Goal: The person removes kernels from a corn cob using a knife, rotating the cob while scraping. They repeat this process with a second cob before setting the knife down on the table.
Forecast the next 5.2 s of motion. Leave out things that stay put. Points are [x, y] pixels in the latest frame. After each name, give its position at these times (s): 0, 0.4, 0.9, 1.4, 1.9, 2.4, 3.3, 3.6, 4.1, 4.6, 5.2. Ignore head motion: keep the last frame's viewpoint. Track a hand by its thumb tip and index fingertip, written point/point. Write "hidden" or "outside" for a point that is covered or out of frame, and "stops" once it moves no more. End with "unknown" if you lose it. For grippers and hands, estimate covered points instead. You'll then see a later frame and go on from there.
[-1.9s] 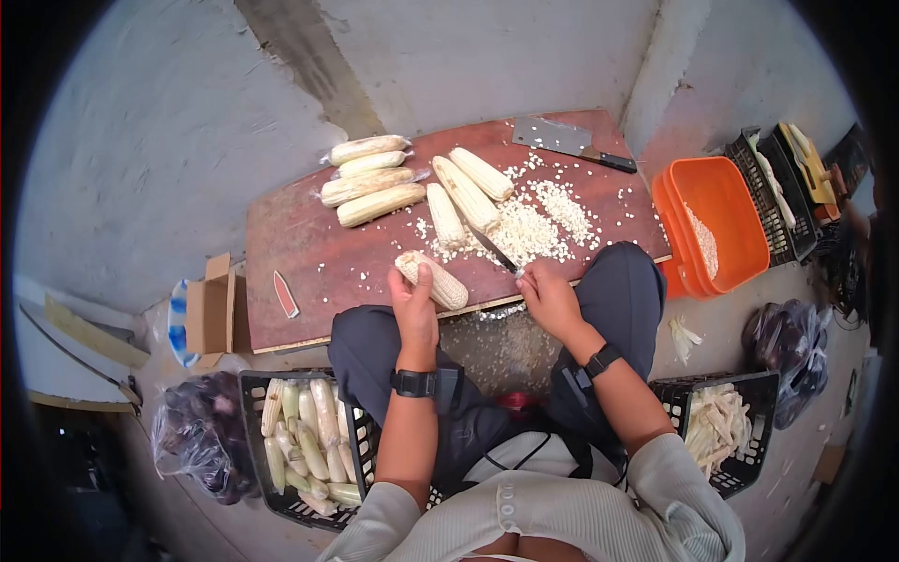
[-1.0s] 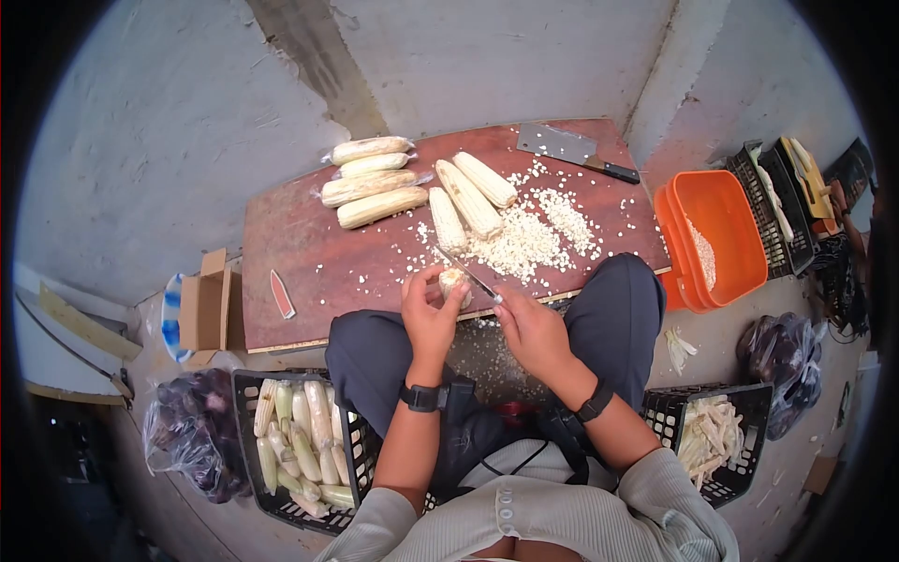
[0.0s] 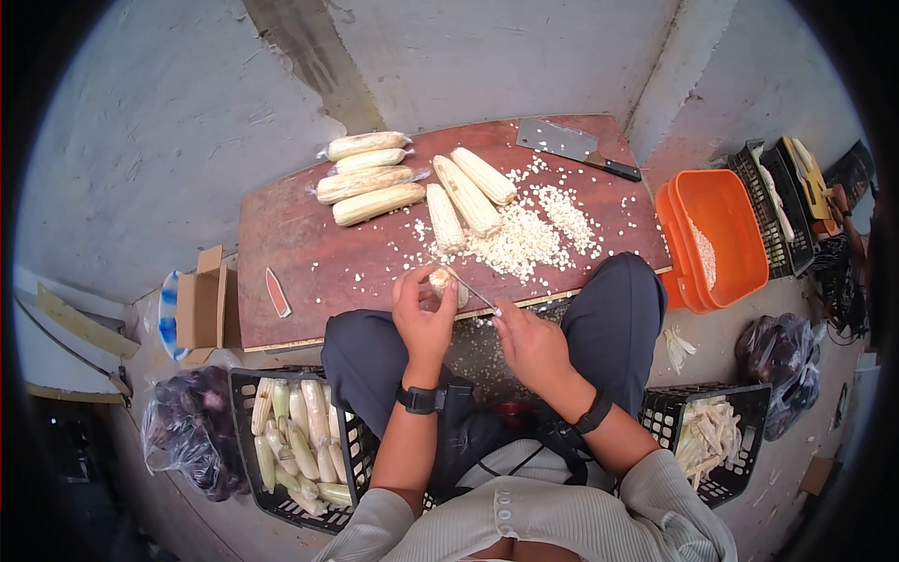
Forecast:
small pointed knife: [478, 294] [470, 292] [447, 262] [469, 294] [455, 283] [451, 270] [470, 299] [458, 288] [444, 267] [466, 293] [476, 304]
right hand: [499, 324]/[502, 305] [488, 319]/[493, 306] [467, 292]/[474, 293] [485, 318]/[498, 315] [471, 302]/[481, 302] [467, 299]/[477, 301] [488, 322]/[504, 321] [477, 308]/[488, 306] [462, 296]/[473, 292] [481, 312]/[492, 306] [504, 328]/[507, 321]

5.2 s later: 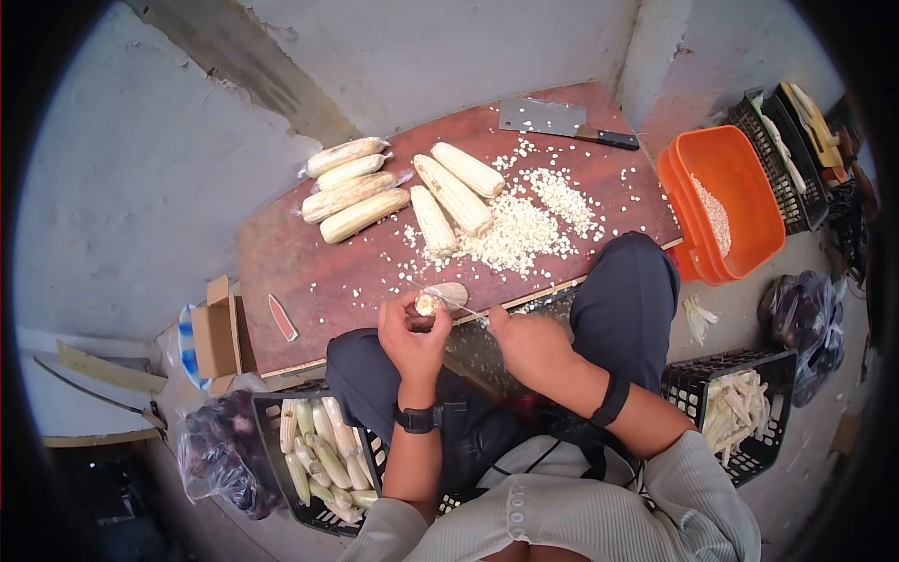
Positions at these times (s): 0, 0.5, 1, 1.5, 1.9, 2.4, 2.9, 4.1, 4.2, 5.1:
small pointed knife: [471, 312] [440, 297] [459, 278] [465, 315] [451, 301] [453, 265] [478, 319] [458, 271] [464, 307] [444, 294]
right hand: [502, 335]/[505, 326] [466, 317]/[472, 308] [478, 309]/[491, 300] [504, 345]/[508, 338] [483, 335]/[489, 326] [470, 296]/[481, 291] [498, 343]/[512, 339] [481, 310]/[495, 306] [480, 327]/[493, 317] [474, 318]/[480, 314]

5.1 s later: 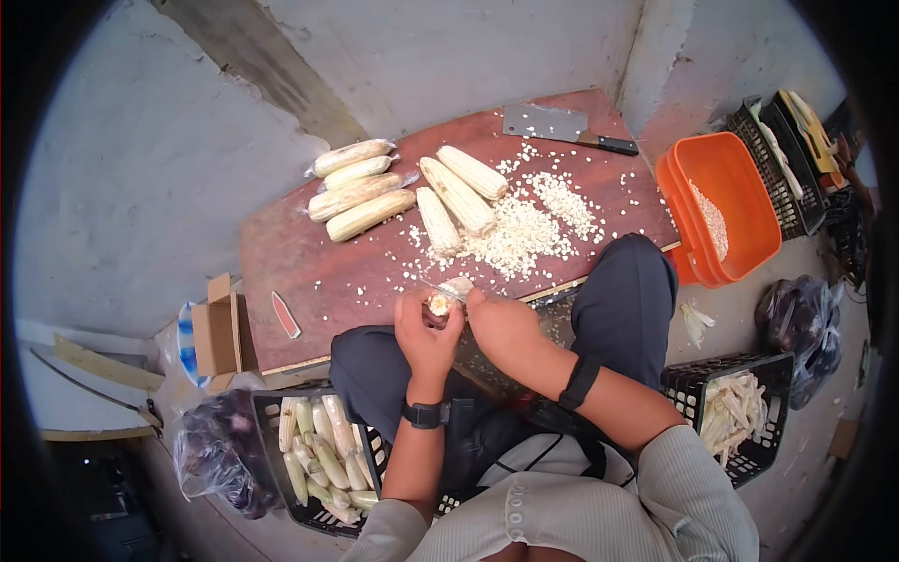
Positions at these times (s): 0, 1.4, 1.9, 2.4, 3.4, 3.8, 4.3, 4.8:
small pointed knife: [449, 291] [474, 308] [443, 284] [469, 270] [467, 301] [437, 277] [452, 274] [465, 297]
right hand: [478, 315]/[484, 311] [515, 342]/[517, 336] [471, 308]/[481, 302] [477, 301]/[480, 315] [487, 318]/[498, 314] [457, 306]/[468, 305] [469, 302]/[467, 314] [493, 318]/[504, 316]

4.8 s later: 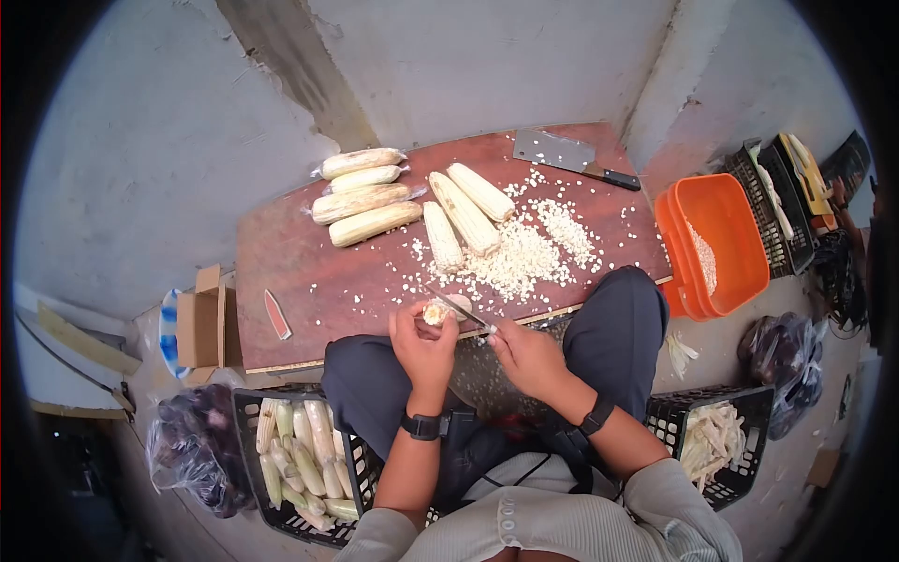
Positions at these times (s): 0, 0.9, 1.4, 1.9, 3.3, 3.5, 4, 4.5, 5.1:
small pointed knife: [468, 315] [457, 288] [469, 295] [482, 323] [476, 327] [481, 326] [473, 306] [460, 288] [485, 337]
left hand: [450, 315]/[428, 306] [462, 314]/[446, 299] [447, 323]/[428, 305] [461, 319]/[440, 299] [458, 313]/[434, 308] [465, 310]/[442, 305] [469, 304]/[446, 309] [471, 305]/[445, 306] [462, 312]/[438, 313]
right hand: [494, 337]/[504, 336] [470, 316]/[469, 312] [489, 326]/[497, 321] [506, 355]/[509, 344] [487, 350]/[500, 347] [492, 353]/[506, 348] [487, 335]/[495, 329] [472, 317]/[477, 326] [502, 363]/[515, 362]

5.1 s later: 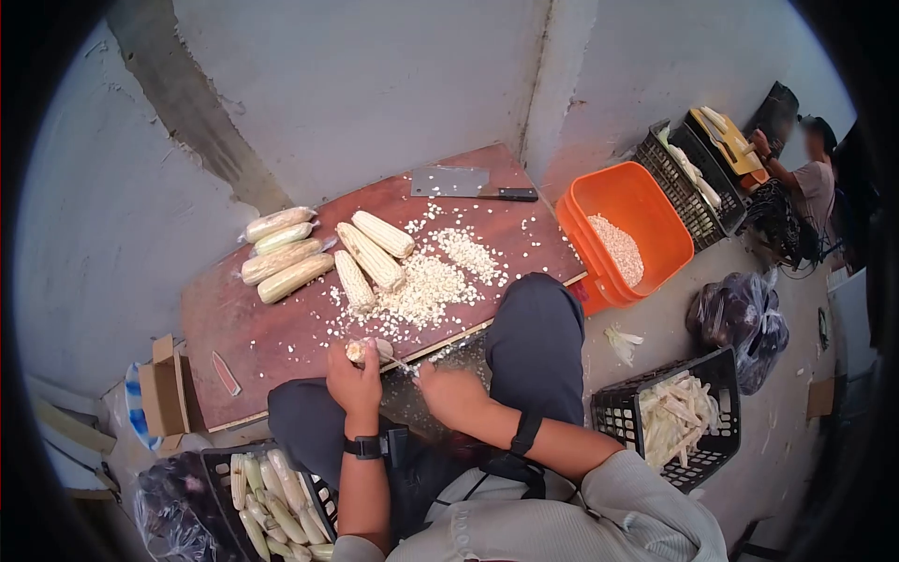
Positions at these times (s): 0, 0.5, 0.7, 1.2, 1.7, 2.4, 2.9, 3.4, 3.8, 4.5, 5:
small pointed knife: [398, 362] [385, 349] [367, 335] [390, 315] [406, 362] [384, 334] [404, 357] [399, 348] [391, 339] [407, 362] [404, 359]
left hand: [371, 343]/[351, 347] [379, 341]/[360, 344] [371, 337]/[355, 345] [363, 339]/[346, 343] [373, 342]/[352, 341] [390, 338]/[368, 349] [376, 339]/[358, 346] stops
right hand: [418, 383]/[431, 380] [407, 364]/[413, 363] [390, 352]/[396, 351] [398, 340]/[407, 337] [437, 385]/[441, 383] [398, 348]/[402, 346] [429, 372]/[432, 366] [420, 361]/[425, 358] [409, 355]/[412, 354] [423, 379]/[434, 378] [425, 375]/[428, 371]

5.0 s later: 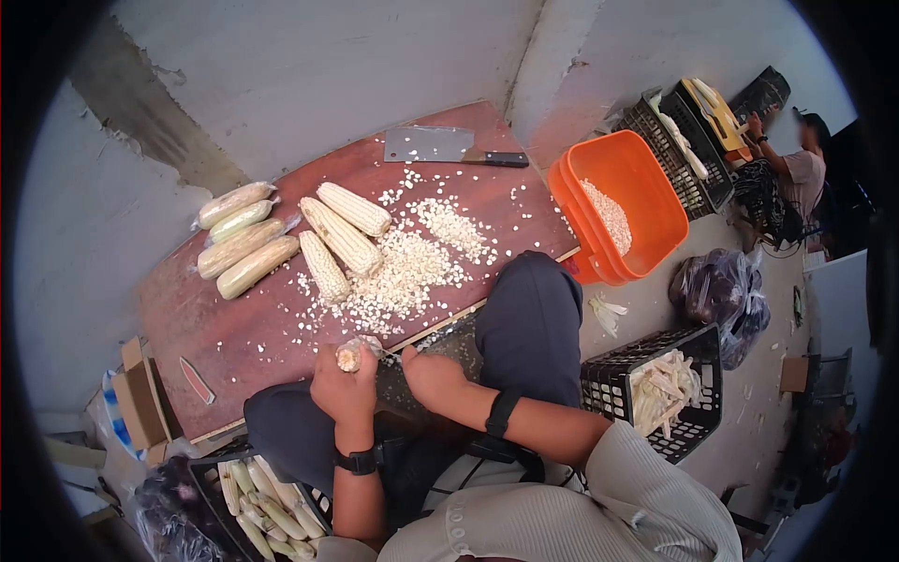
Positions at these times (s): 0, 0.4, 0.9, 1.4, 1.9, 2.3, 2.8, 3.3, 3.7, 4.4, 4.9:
husked white corn cob: [358, 353] [351, 360] [345, 355] [335, 346] [339, 353] [339, 352] [336, 349] [334, 353] [331, 352] [325, 342] [313, 344]
small pointed knife: [388, 354] [361, 337] [379, 351] [361, 337] [354, 334] [377, 347] [349, 326] [351, 320] [379, 350] [368, 342] [368, 318]
left hand: [363, 344]/[342, 352] [351, 357]/[334, 365] [345, 350]/[327, 358] [335, 338]/[319, 342] [334, 343]/[319, 351] [337, 343]/[319, 351] [339, 341]/[322, 344] [325, 344]/[312, 354] [322, 340]/[309, 352] [314, 331]/[305, 339] [301, 341]/[298, 348]
right hand: [412, 370]/[415, 365] [377, 354]/[383, 350] [408, 376]/[412, 367] [388, 352]/[391, 350] [384, 356]/[386, 349] [409, 366]/[409, 360] [373, 341]/[376, 340] [375, 343]/[385, 330] [401, 366]/[413, 361] [382, 352]/[398, 347] [390, 339]/[398, 334]

